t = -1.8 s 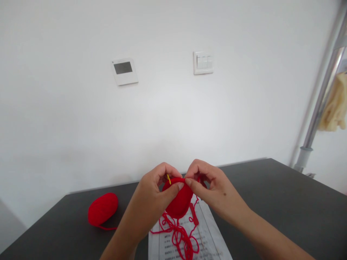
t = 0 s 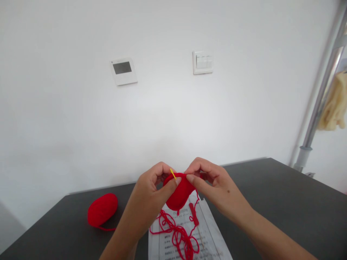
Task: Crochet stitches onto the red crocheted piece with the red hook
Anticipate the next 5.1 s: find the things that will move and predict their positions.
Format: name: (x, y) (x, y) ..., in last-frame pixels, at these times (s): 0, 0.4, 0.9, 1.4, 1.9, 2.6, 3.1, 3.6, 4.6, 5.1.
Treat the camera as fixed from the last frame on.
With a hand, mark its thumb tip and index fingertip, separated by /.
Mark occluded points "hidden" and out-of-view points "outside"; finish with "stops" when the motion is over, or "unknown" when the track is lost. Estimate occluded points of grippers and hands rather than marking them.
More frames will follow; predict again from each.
red crocheted piece with yellow stitch marker: (179, 192) (180, 193) (181, 194) (182, 197) (184, 198) (185, 198) (184, 197) (184, 202) stops
left hand: (177, 178)/(174, 182) (181, 178)/(175, 183) (182, 180)/(178, 183) (185, 182)/(179, 186) (186, 183)/(181, 186) (186, 183)/(182, 186) (186, 182)/(180, 185) (183, 181)/(182, 183) (182, 176)/(181, 185) (185, 182)/(181, 186)

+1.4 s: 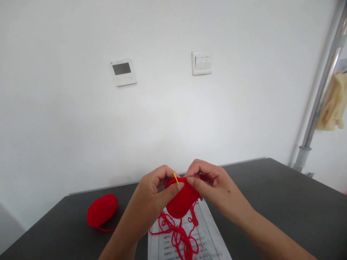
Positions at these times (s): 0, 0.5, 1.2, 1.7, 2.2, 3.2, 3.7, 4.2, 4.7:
left hand: (185, 183)/(179, 187) (186, 184)/(181, 187) (185, 184)/(182, 187) (185, 183)/(179, 186) (183, 182)/(181, 184) (181, 177)/(181, 186) (185, 183)/(180, 187) stops

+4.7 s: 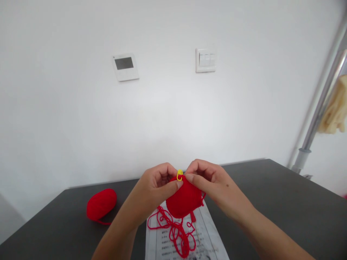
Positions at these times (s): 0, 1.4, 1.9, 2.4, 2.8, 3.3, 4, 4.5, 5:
red crocheted piece with yellow stitch marker: (184, 197) (177, 189) (177, 189) (179, 194) (178, 197) (179, 197) (178, 197) (179, 197) (183, 204)
red-handled crochet hook: (192, 215) (192, 215) (195, 216) (200, 205) (217, 178) (237, 180) (234, 183) (234, 196) (238, 194)
left hand: (185, 181)/(178, 183) (180, 173)/(176, 176) (179, 172)/(175, 176) (181, 174)/(181, 172) (182, 172)/(181, 176) (182, 172)/(183, 174) (181, 173)/(184, 175) (183, 173)/(184, 175) (189, 186)/(185, 182)
right hand: (183, 174)/(188, 181) (191, 168)/(189, 178) (186, 200)/(187, 195) (181, 186)/(183, 185) (204, 161)/(200, 163) (221, 162)/(217, 181) (211, 163)/(209, 186) (201, 175)/(201, 197) (206, 177)/(202, 193)

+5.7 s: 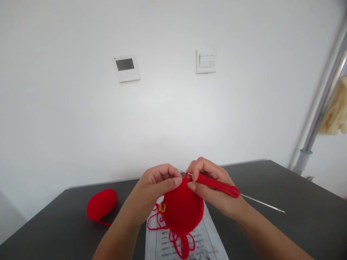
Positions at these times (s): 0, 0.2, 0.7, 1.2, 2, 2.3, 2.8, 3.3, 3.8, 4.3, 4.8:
red crocheted piece with yellow stitch marker: (183, 206) (181, 205) (182, 208) (180, 209) (181, 202) (180, 208) (177, 202) (178, 202) (179, 201) (180, 199) (177, 198)
red-handled crochet hook: (218, 186) (217, 185) (218, 186) (212, 193) (220, 186) (218, 186) (220, 190) (218, 195) (219, 192) (220, 189) (221, 179)
left hand: (185, 178)/(180, 183) (183, 176)/(179, 182) (172, 163)/(172, 173) (149, 158)/(162, 156) (165, 163)/(178, 168) (170, 161)/(180, 158) (182, 177)/(183, 154) (182, 177)/(183, 156) (181, 176)/(180, 153) (180, 177)/(180, 154) (178, 176)/(180, 156)
right hand: (189, 185)/(195, 183) (189, 184)/(195, 183) (188, 185)/(195, 185) (190, 193)/(190, 192) (188, 184)/(194, 188) (188, 186)/(191, 190) (190, 187)/(192, 191) (193, 187)/(185, 189) (192, 185)/(184, 183) (193, 182)/(186, 181) (196, 179)/(193, 181)

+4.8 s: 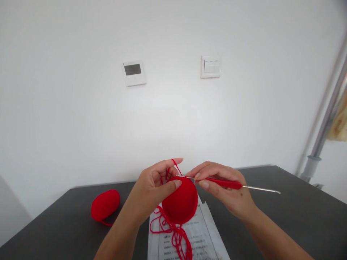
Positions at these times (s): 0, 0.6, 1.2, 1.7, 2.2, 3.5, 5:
red crocheted piece with yellow stitch marker: (180, 200) (178, 198) (178, 192) (179, 189) (178, 184) (170, 189) (176, 192)
red-handled crochet hook: (222, 183) (230, 186) (227, 191) (219, 194) (209, 202) (219, 181) (209, 202)
left hand: (182, 179)/(183, 160) (183, 179)/(185, 162) (181, 174)/(186, 162) (181, 170)/(179, 155) (183, 167)/(179, 156) (177, 175)/(178, 168) (184, 174)/(183, 157)
right hand: (199, 182)/(196, 184) (205, 182)/(199, 190) (203, 182)/(197, 190) (197, 186)/(188, 183) (192, 186)/(184, 183) (193, 181)/(189, 181) (188, 186)/(181, 184)

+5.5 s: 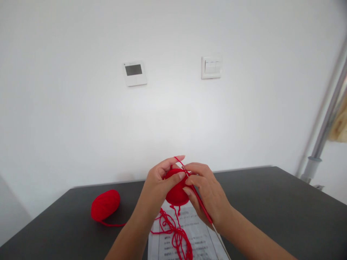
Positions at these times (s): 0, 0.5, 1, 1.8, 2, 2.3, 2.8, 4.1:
red crocheted piece with yellow stitch marker: (177, 187) (173, 190) (169, 194) (157, 191) (157, 195) (154, 199) (153, 202) (172, 193)
red-handled crochet hook: (203, 207) (207, 203) (215, 193) (216, 198) (218, 191) stops
left hand: (186, 172)/(184, 158) (183, 177)/(185, 163) (181, 181)/(184, 167) (172, 180)/(178, 166) (171, 185)/(178, 171) (169, 189)/(177, 176) (169, 193)/(175, 182) (179, 176)/(180, 169)
right hand: (186, 186)/(183, 184) (186, 188)/(181, 186) (191, 188)/(188, 185) (191, 188)/(184, 187) (191, 189)/(187, 186) (192, 194)/(186, 192) (195, 198)/(189, 197) (195, 186)/(191, 187)

